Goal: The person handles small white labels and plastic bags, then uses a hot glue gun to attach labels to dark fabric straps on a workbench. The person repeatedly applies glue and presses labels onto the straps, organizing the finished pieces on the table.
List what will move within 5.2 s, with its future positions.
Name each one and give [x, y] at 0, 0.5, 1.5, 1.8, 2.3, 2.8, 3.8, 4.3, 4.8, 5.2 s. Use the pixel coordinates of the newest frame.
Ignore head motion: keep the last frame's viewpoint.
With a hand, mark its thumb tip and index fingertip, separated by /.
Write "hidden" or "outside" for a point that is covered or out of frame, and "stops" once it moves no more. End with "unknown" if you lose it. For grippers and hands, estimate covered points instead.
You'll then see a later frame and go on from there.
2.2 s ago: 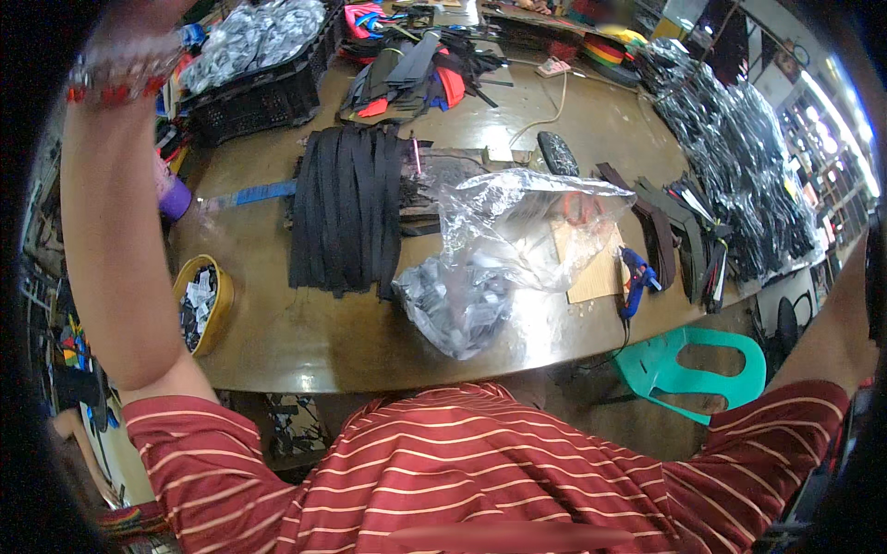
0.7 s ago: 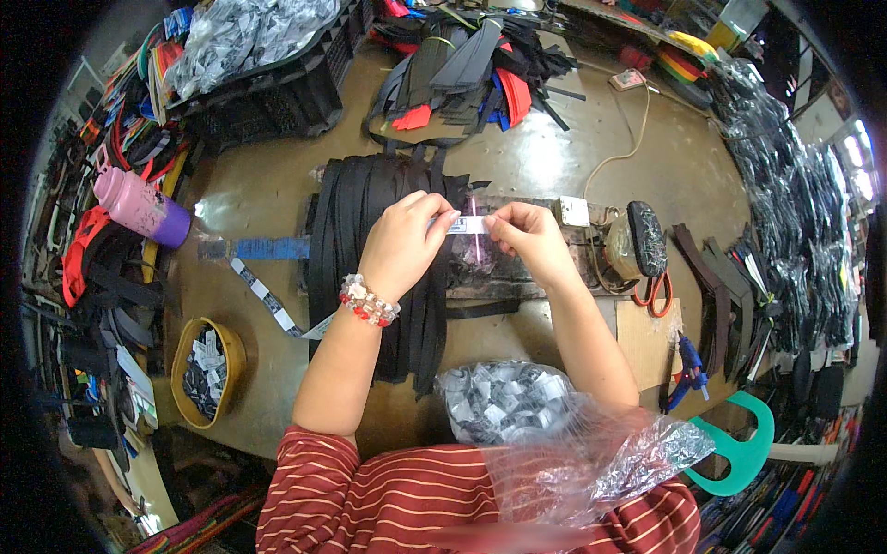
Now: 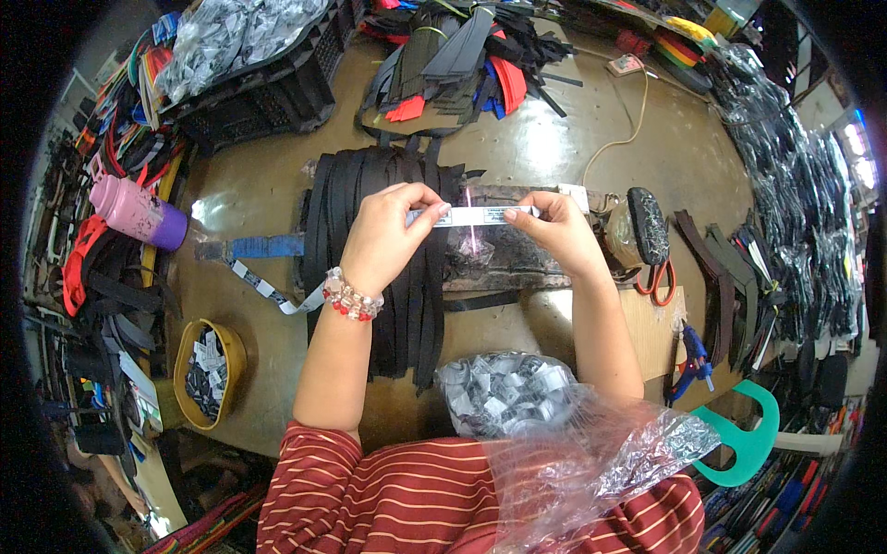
white printed label strip: [464, 216] [445, 211] [466, 214] [463, 213] [458, 220] [469, 214] [459, 221] [465, 216] [463, 217] [454, 218]
left hand: [444, 207]/[434, 206] [438, 203]/[428, 200] [448, 209]/[441, 207] [437, 205]/[427, 203] [447, 211]/[438, 209] [452, 213]/[443, 209] [446, 212]/[436, 209] [446, 212]/[439, 210] [449, 213]/[444, 212] [464, 214]/[459, 211]
right hand: [504, 213]/[514, 223] [501, 212]/[516, 218] [502, 211]/[509, 221] [499, 218]/[512, 223] [477, 213]/[481, 217] [501, 212]/[510, 219] [479, 212]/[485, 222] [502, 214]/[512, 221] [482, 218]/[485, 221] [488, 220]/[491, 231]

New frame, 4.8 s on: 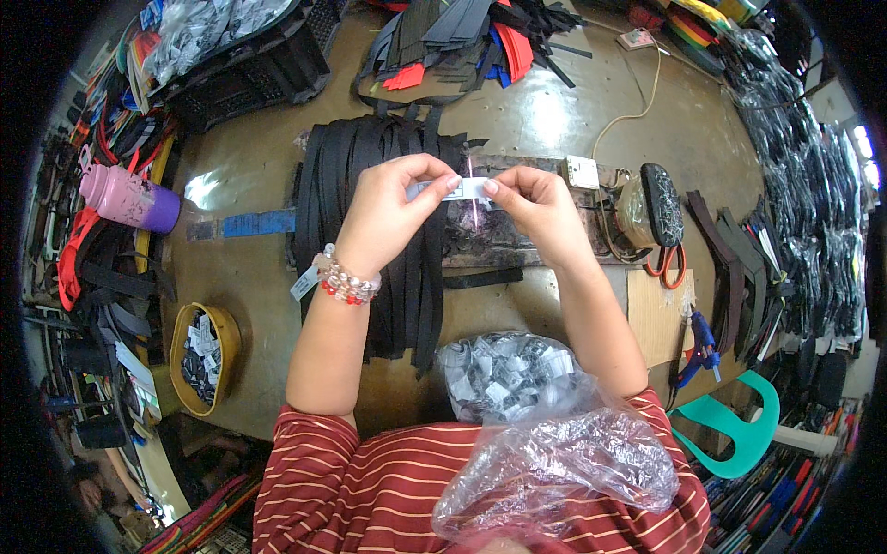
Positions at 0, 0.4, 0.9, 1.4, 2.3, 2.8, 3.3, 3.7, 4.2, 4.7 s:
white printed label strip: [464, 188] [454, 190] [444, 185] [453, 187] [461, 182] [473, 193] [450, 177] [470, 190] [440, 184] [452, 186]
left hand: [449, 184]/[444, 183] [465, 185]/[460, 183] [437, 180]/[430, 177] [452, 183]/[446, 181] [441, 178]/[433, 177] [466, 189]/[460, 185] [436, 173]/[429, 171] [458, 181]/[454, 177] [437, 176]/[428, 175] [450, 179]/[441, 179]
right hand: [485, 190]/[489, 193] [491, 192]/[495, 203] [503, 190]/[521, 192] [505, 178]/[495, 190] [487, 181]/[491, 187] [484, 192]/[492, 201] [499, 191]/[515, 188] [498, 191]/[492, 194] [503, 179]/[516, 174] [503, 174]/[499, 187]

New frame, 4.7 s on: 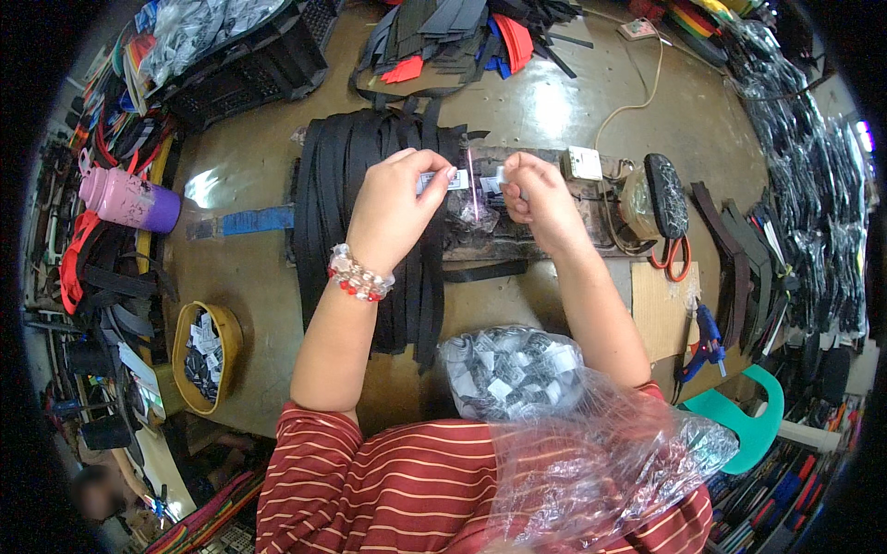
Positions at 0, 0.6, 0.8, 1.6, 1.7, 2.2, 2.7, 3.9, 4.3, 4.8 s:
white printed label strip: [452, 179] [487, 173] [487, 176] hidden hidden hidden hidden hidden hidden hidden
small stack of cut labels: [492, 191] [492, 191] [492, 191] [506, 184] [508, 148] [190, 349] hidden hidden hidden hidden
left hand: [450, 171]/[441, 171] [461, 170]/[455, 150] [462, 173]/[454, 149] [382, 249]/[402, 263] [404, 303]/[422, 313] [332, 400]/[341, 392] [346, 373]/[354, 375] [241, 437]/[235, 417] [213, 442]/[205, 437] [492, 410]/[508, 384]
right hand: [503, 165]/[500, 179] [507, 172]/[514, 181] [508, 173]/[517, 182] [516, 178]/[521, 164] [512, 146]/[524, 130] [212, 338]/[208, 317] [532, 165]/[534, 152] [255, 480]/[243, 461] [356, 498]/[335, 476] [578, 408]/[576, 370]

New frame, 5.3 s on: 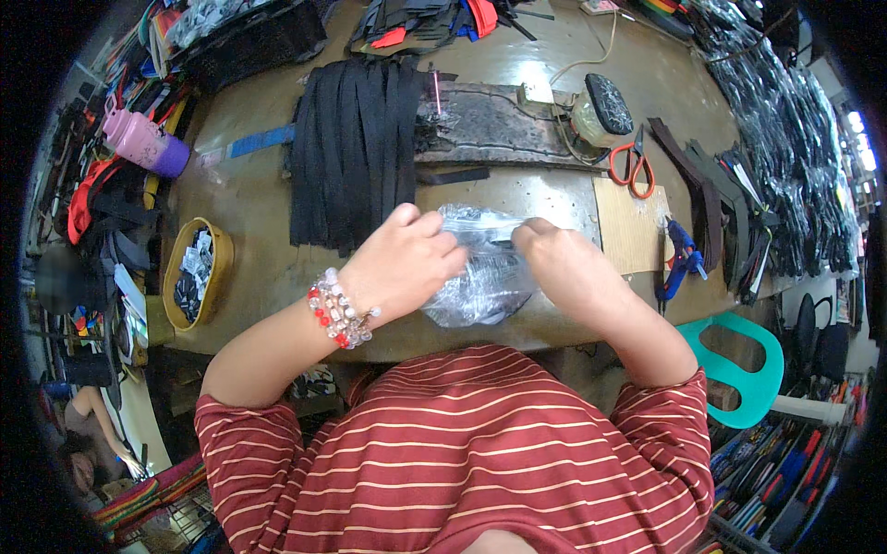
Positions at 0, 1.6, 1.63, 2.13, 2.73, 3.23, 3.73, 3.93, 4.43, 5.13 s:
white printed label strip: hidden [363, 115] [326, 135] [397, 164] [395, 175] [396, 161] [397, 161] [402, 164] [417, 155] [429, 144]
left hand: [445, 279]/[452, 259] outside outside [417, 98]/[415, 100] [417, 96]/[407, 99] [417, 93]/[413, 98] [414, 91]/[409, 97] [421, 93]/[416, 96] [436, 88]/[434, 92] [445, 92]/[445, 97]
right hand: [539, 261]/[524, 246] [426, 269]/[440, 224] [415, 281]/[430, 239] [453, 87]/[449, 100] [450, 109]/[453, 114] [469, 97]/[478, 105] [463, 97]/[476, 99] [451, 99]/[454, 107] [448, 102]/[458, 114] [475, 116]/[483, 105]

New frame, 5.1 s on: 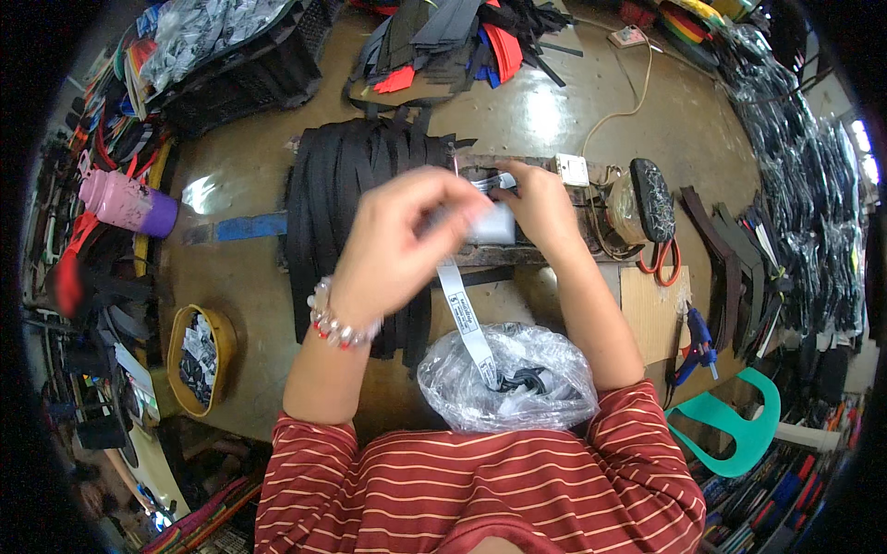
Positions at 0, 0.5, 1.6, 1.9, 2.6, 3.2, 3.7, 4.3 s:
clear plastic bag of labels: [507, 378] [507, 378] [507, 378] [520, 394] [518, 313] [500, 389] [538, 430] [499, 323]
white printed label strip: [452, 280] [469, 288] hidden hidden hidden hidden hidden hidden
left hand: [473, 211]/[471, 210] [485, 305]/[466, 255] [310, 422]/[313, 383] [416, 401]/[445, 395] [555, 365]/[560, 298] [567, 476]/[585, 453] [531, 333]/[549, 329] [536, 382]/[527, 363]
right hand: [497, 191]/[506, 176] [512, 288]/[520, 273] [628, 484]/[627, 447] [663, 366]/[668, 362] [548, 411]/[562, 383] [471, 392]/[471, 371] [629, 432]/[628, 408] [532, 348]/[544, 313]

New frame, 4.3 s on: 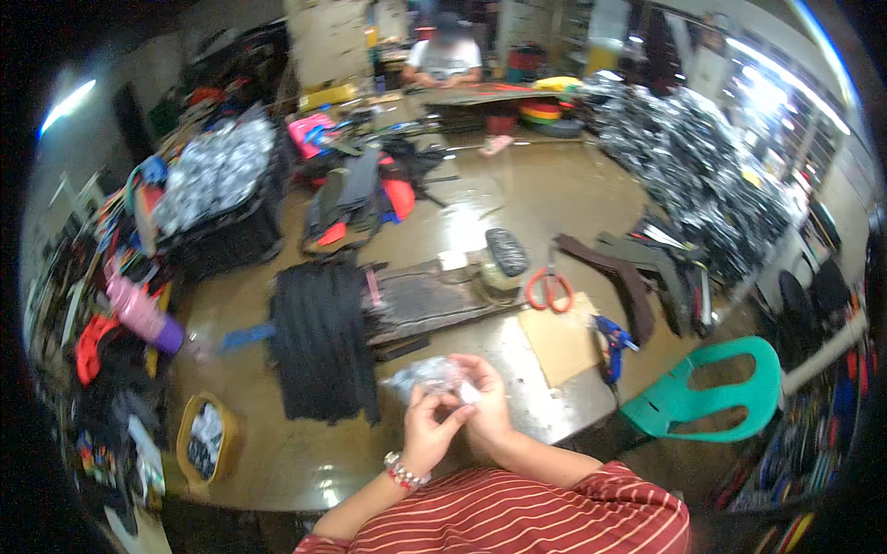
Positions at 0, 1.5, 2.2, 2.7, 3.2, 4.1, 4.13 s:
wooden hot-wire cutter board: [416, 298] [413, 296] [408, 241] stops
pile of black straps: [322, 341] [324, 335] [331, 278] stops
orange-handled scissors: [549, 285] [549, 285] [549, 285] [539, 282] [613, 250] hidden hidden
bundle of brown straps: [618, 276] [618, 276] [618, 276] [618, 276] [618, 276] [590, 238] [579, 236]
left hand: [471, 411]/[458, 399] [286, 354]/[261, 347] [271, 299]/[264, 289] [268, 308]/[262, 301] [261, 309]/[257, 303] [266, 314]/[264, 306] [267, 314]/[264, 306]
right hand: [451, 379]/[453, 354] [497, 313]/[511, 301] [441, 226]/[441, 212] [543, 283]/[547, 288] [613, 266]/[616, 250] [597, 253]/[604, 232] [588, 249]/[595, 228]

